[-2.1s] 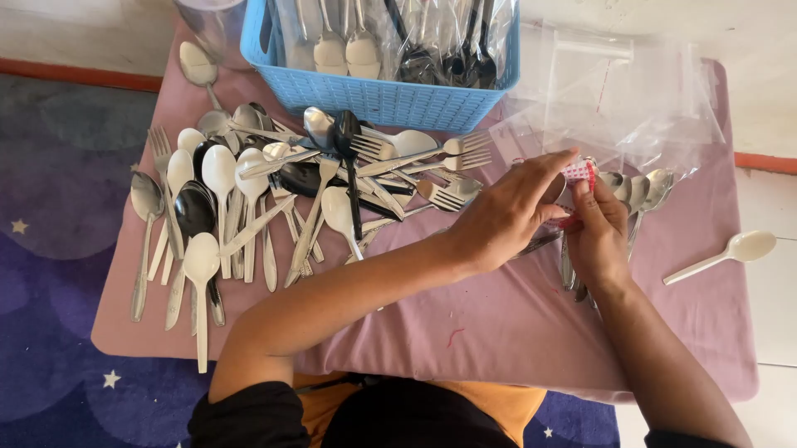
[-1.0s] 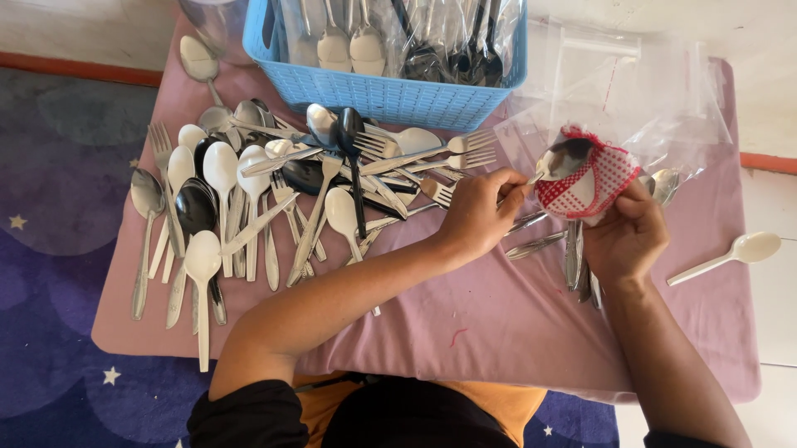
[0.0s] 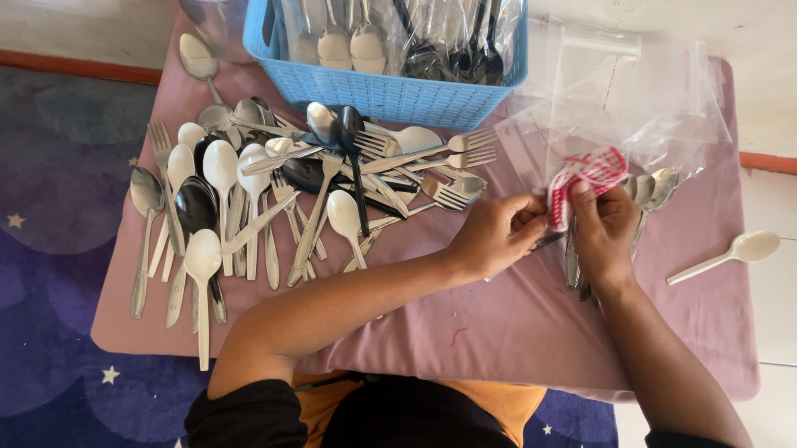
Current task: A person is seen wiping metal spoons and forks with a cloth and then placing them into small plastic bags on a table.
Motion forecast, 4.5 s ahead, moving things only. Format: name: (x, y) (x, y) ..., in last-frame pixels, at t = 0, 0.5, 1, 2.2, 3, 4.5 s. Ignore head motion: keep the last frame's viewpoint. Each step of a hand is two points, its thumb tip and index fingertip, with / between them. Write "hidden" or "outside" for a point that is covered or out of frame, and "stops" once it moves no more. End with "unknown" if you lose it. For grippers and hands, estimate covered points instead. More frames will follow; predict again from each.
right hand: (579, 177)/(571, 196) (593, 181)/(579, 196) (603, 170)/(595, 178) (575, 177)/(573, 191) (585, 191)/(572, 209) (593, 190)/(583, 203)

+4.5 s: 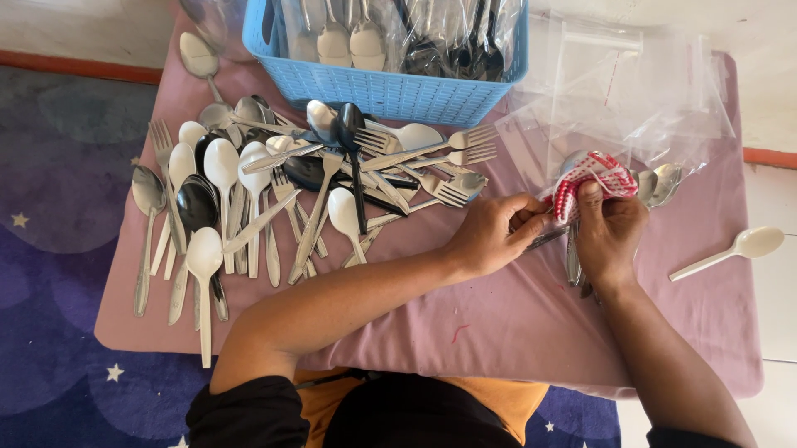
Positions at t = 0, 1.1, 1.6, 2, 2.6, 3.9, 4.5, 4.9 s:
red and white checkered cloth: (590, 179) (587, 183) (576, 185) (583, 180) (581, 183) (592, 180) (563, 191) (541, 207)
metal spoon: (548, 208) (543, 207) (541, 207) (547, 207) (550, 209) (557, 230) (557, 203) (539, 219)
left hand: (545, 217)/(546, 215) (545, 216)/(544, 216) (541, 216)/(538, 219) (548, 216)/(546, 215) (548, 217)/(549, 218) (552, 237)/(554, 238) (542, 222)/(534, 228) (532, 167)/(526, 160)
right hand: (595, 185)/(584, 199) (567, 188)/(587, 180) (557, 187)/(565, 182) (577, 183)/(604, 176) (593, 178)/(579, 187) (599, 179)/(580, 197) (552, 187)/(554, 196) (535, 208)/(539, 213)

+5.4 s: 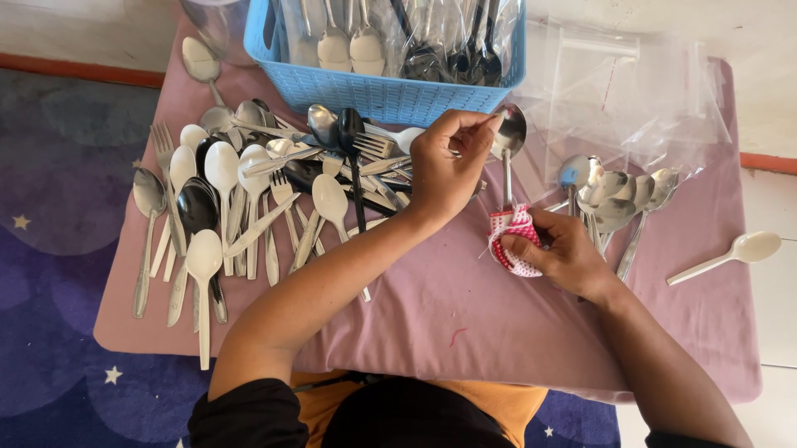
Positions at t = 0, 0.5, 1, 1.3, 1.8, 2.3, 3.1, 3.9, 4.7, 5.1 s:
red and white checkered cloth: (513, 235) (539, 207) (515, 234) (544, 207) (577, 192) (618, 169) (694, 163) (592, 199) (598, 190) (593, 185)
metal spoon: (508, 178) (537, 213) (509, 178) (531, 232) (556, 245) (594, 238) (591, 232) hidden hidden hidden
metal spoon: hidden hidden hidden hidden hidden (447, 200) (468, 177) (518, 188) (522, 185) (527, 186)
left hand: (493, 126)/(494, 124) (528, 164)/(526, 162) (496, 125)/(495, 127) (537, 175)/(535, 178) (522, 164)/(522, 164) (467, 183)/(451, 183) (487, 180)/(475, 171) (557, 202)/(564, 153) (541, 194)/(547, 159) (539, 193)/(540, 157)
right hand: (504, 241)/(513, 244) (533, 210)/(537, 215) (502, 240)/(514, 242) (538, 208)/(542, 205) (575, 185)/(567, 195) (604, 172)/(614, 170) (701, 170)/(715, 149) (605, 210)/(594, 177) (617, 209)/(590, 154) (607, 180)/(594, 164)

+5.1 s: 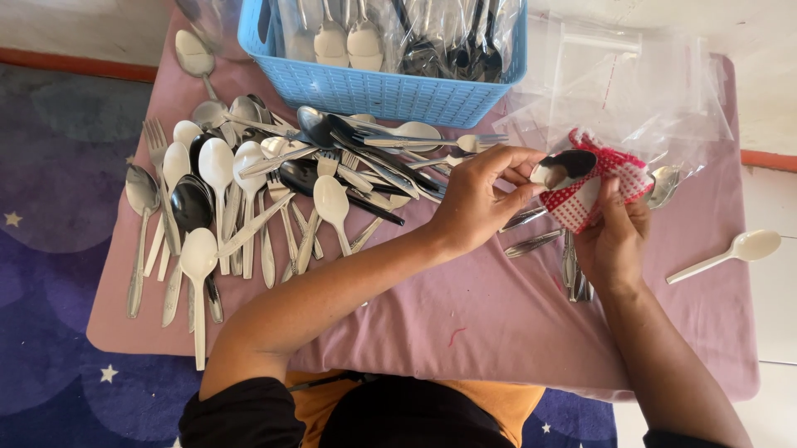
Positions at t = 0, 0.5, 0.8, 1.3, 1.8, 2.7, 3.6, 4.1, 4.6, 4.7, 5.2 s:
red and white checkered cloth: (595, 184) (569, 197) (567, 206) (582, 180) (582, 179) (574, 185) (536, 196) (504, 151) (506, 147) (505, 147) (507, 154)
metal spoon: (528, 185) (520, 199) (532, 211) (525, 189) (537, 218) (530, 219) (509, 247) (505, 195) stops
left hand: (540, 192)/(542, 156) (546, 201)/(540, 180) (541, 213)/(546, 189) (531, 195)/(532, 186) (542, 219)/(542, 211) (535, 219)/(532, 214) (546, 196)/(540, 204) (511, 139)/(513, 141) (499, 142)/(498, 148) (495, 141)/(500, 148) (503, 144)/(496, 151)
right hand: (609, 179)/(596, 163) (572, 202)/(586, 171) (551, 195)/(562, 184) (575, 192)/(581, 173) (587, 180)/(573, 194) (560, 186)/(569, 193) (526, 222)/(583, 172) (502, 226)/(506, 243) stops

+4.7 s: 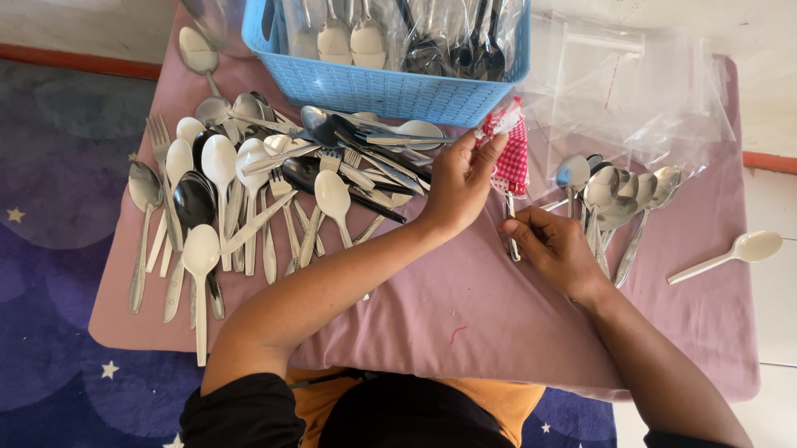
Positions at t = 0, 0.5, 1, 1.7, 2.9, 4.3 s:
red and white checkered cloth: (506, 147) (507, 154) (505, 156) (505, 162) (497, 139) (524, 157)
metal spoon: (509, 194) (509, 197) (507, 198) (508, 198) (505, 193) (519, 181)
left hand: (496, 141)/(500, 147) (504, 144)/(497, 150) (504, 143)/(496, 141) (512, 149)/(497, 146) (492, 124)/(486, 103) (520, 149)/(512, 156)

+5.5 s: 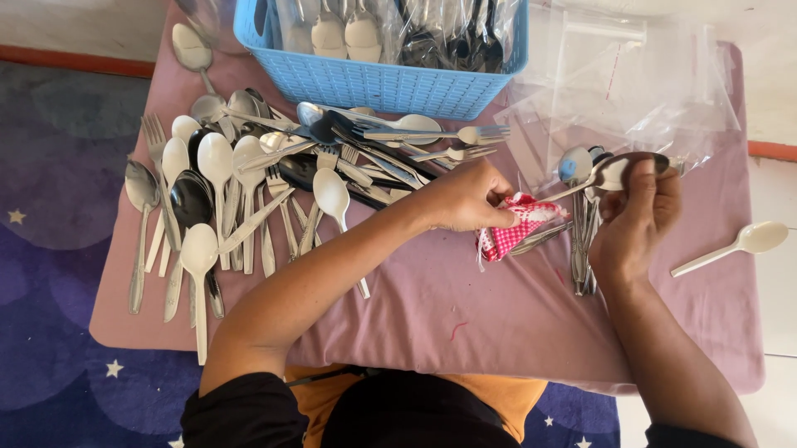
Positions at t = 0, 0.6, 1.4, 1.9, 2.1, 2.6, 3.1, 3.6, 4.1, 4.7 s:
red and white checkered cloth: (517, 223) (518, 215) (521, 212) (495, 181) (474, 174) (425, 156) stops
metal spoon: (585, 184) (575, 182) (592, 177) (625, 175) (626, 200) (589, 265) stops
clear plastic bag: (542, 131) (542, 131) (542, 131) (542, 131) (542, 131) (542, 131) (533, 132) (521, 147) (515, 152) (514, 144)
left hand: (511, 221)/(492, 224) (518, 211)/(508, 219) (518, 206)/(510, 215) (478, 184)/(485, 185) (445, 167)/(448, 176) (528, 218)/(536, 159) (530, 229)/(529, 175) (526, 214)/(501, 181) (522, 192)/(507, 176) (513, 167)/(505, 168)
right hand: (649, 163)/(639, 182) (607, 163)/(604, 166) (633, 154)/(622, 164) (677, 143)/(689, 145) (660, 150)/(669, 133) (591, 162)/(603, 138) (532, 196)/(550, 165) (567, 178)/(573, 188) (557, 190)/(560, 187) (568, 183)/(567, 157)

